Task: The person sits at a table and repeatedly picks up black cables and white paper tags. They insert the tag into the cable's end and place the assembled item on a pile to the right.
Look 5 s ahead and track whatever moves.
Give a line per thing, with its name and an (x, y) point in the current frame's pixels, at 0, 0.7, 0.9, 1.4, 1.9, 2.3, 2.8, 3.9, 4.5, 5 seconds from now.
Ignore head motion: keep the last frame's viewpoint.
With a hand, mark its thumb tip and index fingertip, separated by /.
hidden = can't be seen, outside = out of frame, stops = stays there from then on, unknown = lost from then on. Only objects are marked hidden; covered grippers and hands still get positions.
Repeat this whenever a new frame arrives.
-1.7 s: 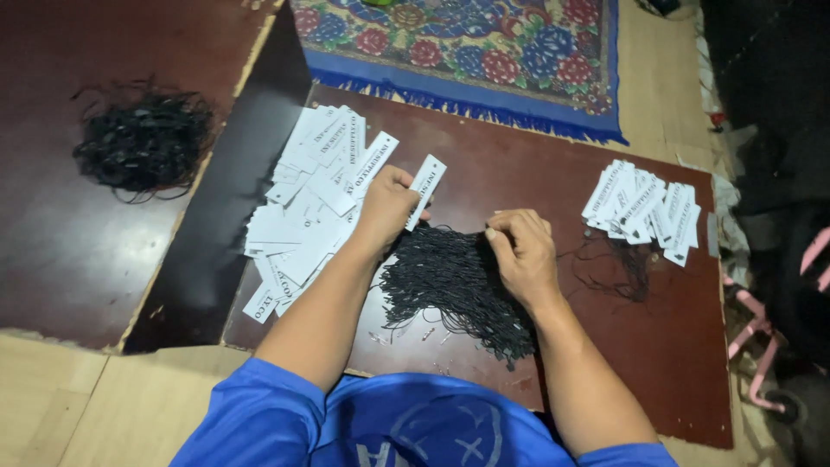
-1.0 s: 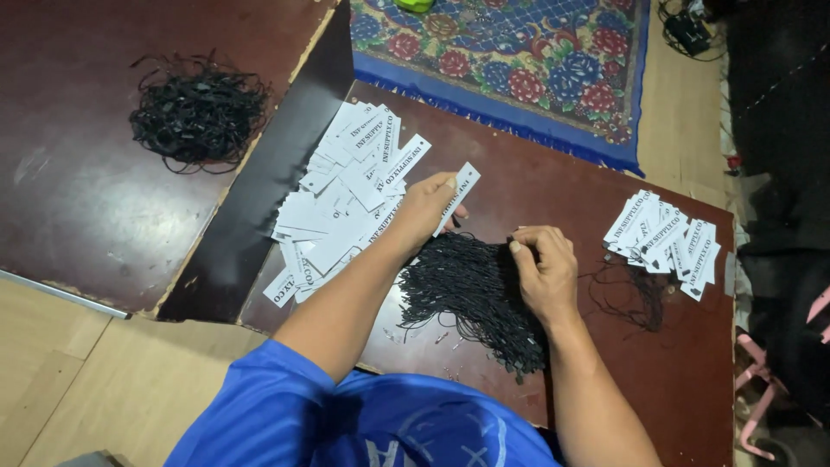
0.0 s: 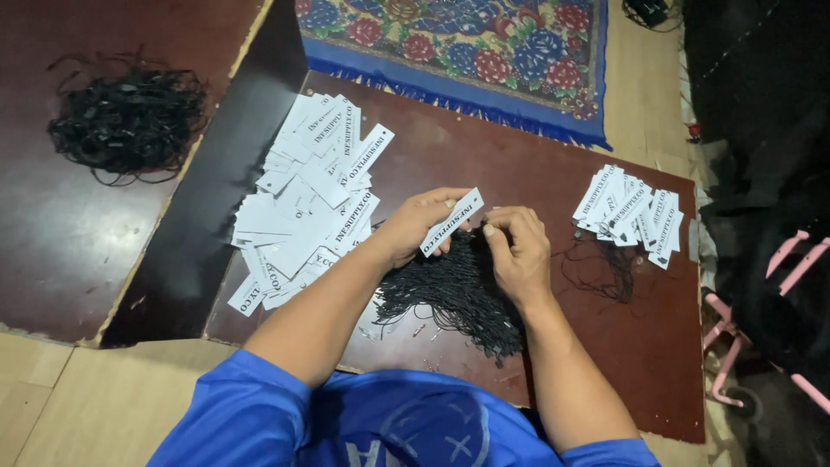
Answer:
white paper tag: (453, 222) (462, 238) (463, 240) (464, 240) (465, 238) (464, 239) (463, 239) (458, 252) (459, 261) (452, 263)
thin black cord: (477, 224) hidden hidden hidden hidden hidden hidden hidden (527, 219) (520, 219)
left hand: (453, 204)/(471, 192) (466, 234)/(484, 206) (471, 235)/(488, 209) (472, 238)/(490, 213) (471, 237)/(488, 212) (469, 240)/(487, 214) (469, 240)/(487, 214) (470, 225)/(481, 221) (471, 227)/(471, 235) (465, 224)/(464, 234)
right hand: (487, 225)/(487, 229) (487, 225)/(490, 229) (487, 224)/(489, 230) (488, 224)/(490, 229) (489, 223)/(489, 231) (488, 224)/(490, 232) (488, 225)/(490, 232) (483, 228)/(485, 236) (476, 233)/(481, 238) (473, 237)/(473, 228)

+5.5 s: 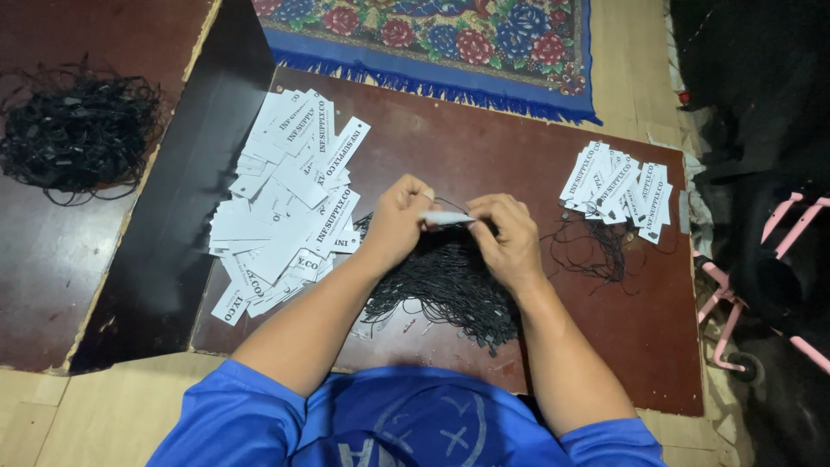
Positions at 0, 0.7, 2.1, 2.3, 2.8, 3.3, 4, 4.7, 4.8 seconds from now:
white paper tag: (447, 218) (485, 171) (638, 171) (655, 185) (651, 194) stops
thin black cord: (450, 204) (441, 189) (563, 233) (565, 236) hidden hidden hidden hidden hidden
left hand: (429, 195)/(433, 201) (387, 163)/(384, 168) (439, 209)/(450, 203) (428, 194)/(436, 188) (436, 212)/(441, 204) (437, 211)/(442, 204) (438, 211)/(443, 206) (442, 216)/(445, 209) (443, 217)/(445, 210)
right hand: (467, 220)/(470, 220) (504, 200)/(503, 199) (648, 202)/(652, 193) (646, 203)/(654, 199) (548, 208)/(539, 200) (596, 230)/(590, 235) (613, 247)/(615, 252) (526, 234)/(522, 223) (517, 229)/(513, 217)

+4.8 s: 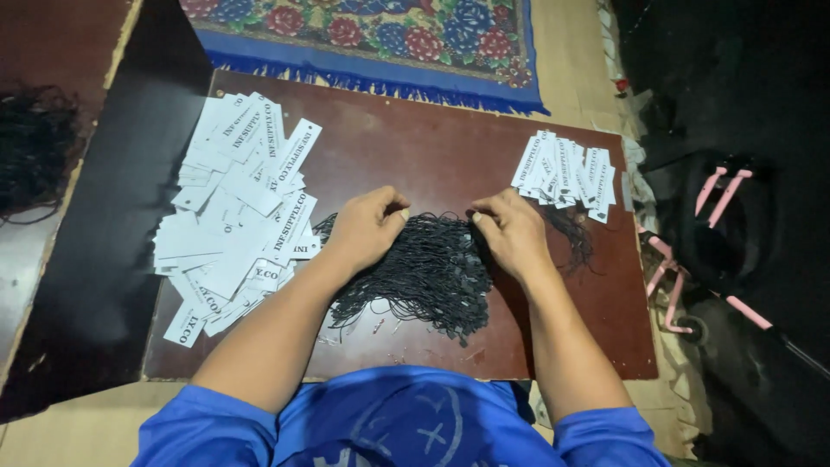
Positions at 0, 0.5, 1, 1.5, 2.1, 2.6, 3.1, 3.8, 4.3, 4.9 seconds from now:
right hand: (477, 219)/(473, 208) (477, 214)/(473, 210) (474, 221)/(480, 221) (460, 213)/(463, 208) (464, 206)/(464, 206) (468, 206)/(466, 201) (476, 206)/(469, 199) (452, 215)/(457, 214) (452, 220)/(457, 218) (483, 209)/(484, 205)

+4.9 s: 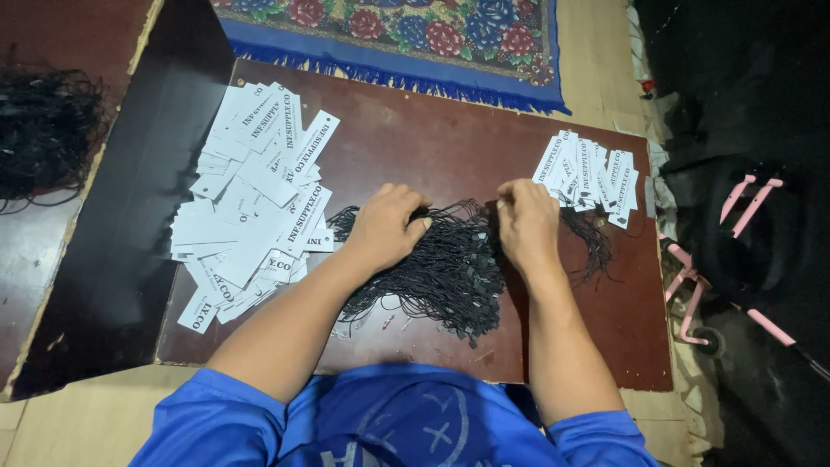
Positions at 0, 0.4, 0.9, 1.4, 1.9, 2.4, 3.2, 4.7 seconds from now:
left hand: (424, 223)/(427, 207) (424, 222)/(427, 208) (424, 222)/(426, 208) (426, 222)/(426, 208) (425, 223)/(424, 211) (425, 224)/(422, 211) (425, 226)/(426, 211) (443, 218)/(442, 218)
right hand: (498, 208)/(500, 204) (495, 209)/(494, 203) (496, 199)/(493, 199) (500, 201)/(491, 191) (494, 198)/(489, 189) (474, 205)/(481, 203) (483, 205)/(486, 208) (509, 197)/(509, 188)

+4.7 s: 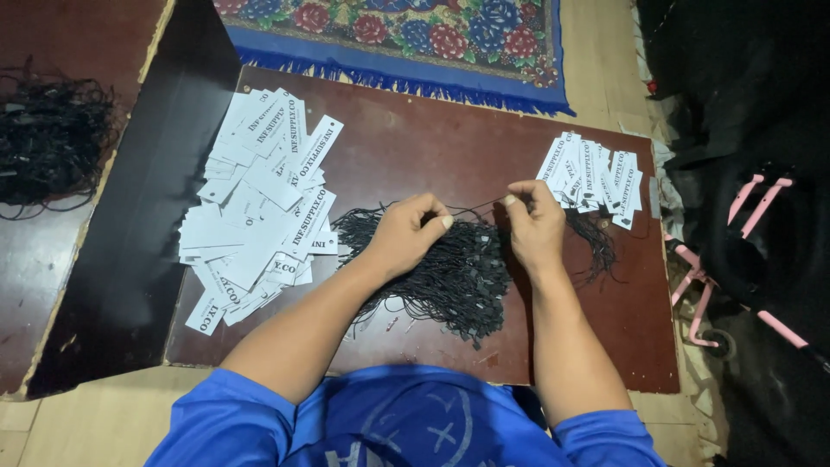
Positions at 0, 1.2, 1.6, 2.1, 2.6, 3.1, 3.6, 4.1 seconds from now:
thin black cord: (477, 206) (445, 198) (447, 199) (467, 202) (472, 201) (456, 207) (442, 208) (439, 211)
left hand: (447, 220)/(445, 220) (384, 177)/(395, 173) (392, 184)/(400, 176) (442, 224)/(450, 203) (449, 229)/(459, 201) (441, 219)/(448, 203) (392, 188)/(390, 179) (328, 162)/(305, 151)
right hand: (512, 198)/(512, 190) (508, 206)/(505, 197) (508, 204)/(504, 195) (443, 236)/(442, 229) (446, 232)/(448, 238) (463, 218)/(463, 221) (478, 208)/(479, 210) (479, 210)/(477, 214)

